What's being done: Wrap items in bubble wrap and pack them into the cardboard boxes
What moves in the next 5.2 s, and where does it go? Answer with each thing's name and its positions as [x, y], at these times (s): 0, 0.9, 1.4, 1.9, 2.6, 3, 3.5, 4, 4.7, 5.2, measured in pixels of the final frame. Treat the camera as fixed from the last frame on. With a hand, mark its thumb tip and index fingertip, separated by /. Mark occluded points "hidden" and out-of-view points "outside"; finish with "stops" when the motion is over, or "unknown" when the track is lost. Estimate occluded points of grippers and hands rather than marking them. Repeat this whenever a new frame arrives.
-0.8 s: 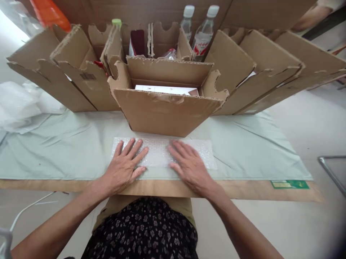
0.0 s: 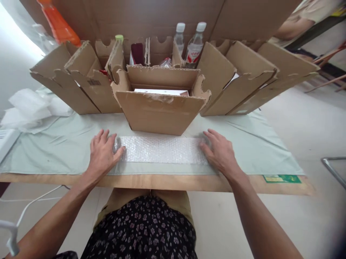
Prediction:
long bubble wrap strip: [161, 150] [157, 159] [157, 159] [159, 167] [157, 183] [157, 157] [158, 156] [157, 158] [155, 156] [153, 155]
cardboard box with white carton: [161, 104] [159, 103] [157, 98] stops
left hand: [124, 146]/[121, 138] [135, 126]/[128, 108] [131, 122]/[129, 108] [117, 157]/[116, 156] [149, 198]/[161, 183] [146, 178]/[147, 159] [149, 184]/[150, 169] [147, 175]/[152, 166] [151, 169]/[151, 159] [146, 158]/[146, 152]
right hand: [204, 143]/[202, 137] [181, 125]/[182, 117] [178, 121]/[177, 115] [198, 166]/[200, 168] [173, 227]/[165, 219] [177, 185]/[173, 167] [168, 188]/[160, 183] [168, 181]/[164, 172] [165, 174]/[160, 165] [162, 171]/[157, 157]

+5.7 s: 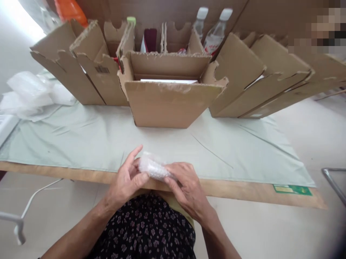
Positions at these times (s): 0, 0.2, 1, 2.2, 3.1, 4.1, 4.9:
long bubble wrap strip: [153, 168] [159, 172] [288, 90] [139, 91] [139, 81] [127, 89] [187, 119]
cardboard box with white carton: [168, 94] [168, 94] [169, 93] [160, 101] [171, 95] [181, 98] [217, 102]
left hand: [149, 172]/[142, 147] [155, 173]/[147, 147] [143, 107]/[151, 102] [141, 120]/[149, 106] [145, 115]/[132, 90] [146, 138]/[129, 112] [195, 166]/[194, 132]
right hand: [166, 174]/[159, 168] [170, 178]/[169, 167] [289, 102]/[298, 87] [100, 37]/[121, 56] [199, 109]/[206, 97] [218, 134]/[219, 118] [238, 107]/[240, 91]

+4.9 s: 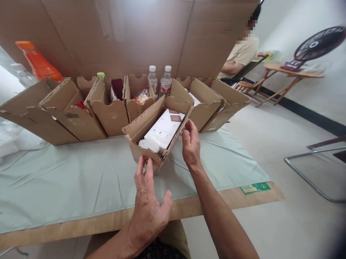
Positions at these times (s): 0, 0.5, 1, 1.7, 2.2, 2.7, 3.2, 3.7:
long bubble wrap strip: [149, 145] [171, 136] hidden hidden hidden hidden hidden hidden
cardboard box with white carton: [159, 133] [175, 129] [179, 111] [164, 99] stops
cardboard box with red snack packet: [139, 97] [139, 97] [139, 97] [139, 97] [137, 111] [187, 171] [177, 137] [163, 131]
left hand: [164, 187]/[152, 157] [183, 187]/[174, 154] [185, 155]/[182, 132] [135, 165]/[140, 157] [124, 155]/[123, 142] [125, 169]/[122, 140] [144, 165]/[142, 143] [140, 157]/[133, 135]
right hand: [183, 130]/[185, 118] [193, 131]/[182, 123] [208, 130]/[191, 129] [166, 133]/[161, 129] [140, 115]/[135, 117] unknown

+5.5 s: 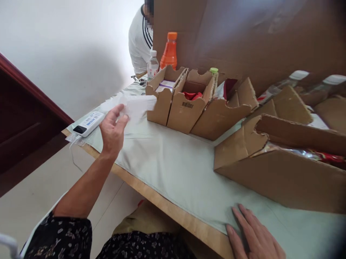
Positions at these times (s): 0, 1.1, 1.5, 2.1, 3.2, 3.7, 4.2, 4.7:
short bubble wrap sheet: [135, 106] [211, 238] [235, 210] [220, 198] [222, 201] [222, 201] [220, 199] [225, 203]
left hand: [126, 114]/[123, 104] [188, 233]/[196, 235] [203, 194]/[211, 185] [197, 208]/[203, 193] [196, 205]/[199, 195] [197, 209]/[205, 194] [205, 211]/[217, 201] [196, 208]/[212, 205]
right hand: [230, 227]/[234, 206] [251, 230]/[246, 227] [284, 247]/[292, 237] [261, 243]/[257, 221] [266, 248]/[257, 229] [255, 240]/[250, 216] [227, 221]/[225, 200] [270, 245]/[247, 221]

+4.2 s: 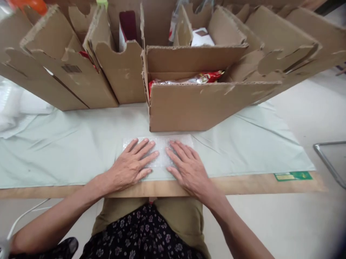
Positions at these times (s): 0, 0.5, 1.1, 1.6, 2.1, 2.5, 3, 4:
short bubble wrap sheet: [160, 150] [162, 152] [143, 157] [136, 159] [133, 157] [132, 156] [133, 159] [132, 172]
left hand: [151, 167]/[158, 154] [140, 170]/[151, 160] [117, 143]/[129, 139] [133, 194]/[141, 185] [126, 173]/[124, 160] [129, 184]/[125, 170] [123, 171]/[125, 162] [126, 176]/[119, 151]
right hand: [166, 165]/[164, 149] [193, 163]/[178, 156] [166, 194]/[158, 177] [152, 197]/[147, 192] [148, 173]/[147, 164] [148, 179]/[140, 178] [146, 181]/[142, 172] [142, 180]/[137, 175]

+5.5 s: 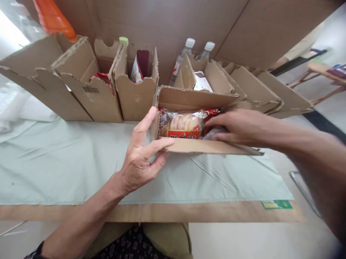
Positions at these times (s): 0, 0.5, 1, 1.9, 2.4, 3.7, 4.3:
cardboard box with red snack packet: [197, 126] [196, 124] [287, 80] [188, 152] [186, 139] [176, 104] [176, 104]
left hand: [166, 149]/[173, 141] [175, 154]/[160, 116] [224, 189]/[185, 98] [156, 145]/[144, 110] [167, 165]/[160, 136] [150, 143]/[143, 129] [143, 140]/[139, 131]
right hand: [202, 122]/[212, 129] [220, 153]/[218, 135] unknown

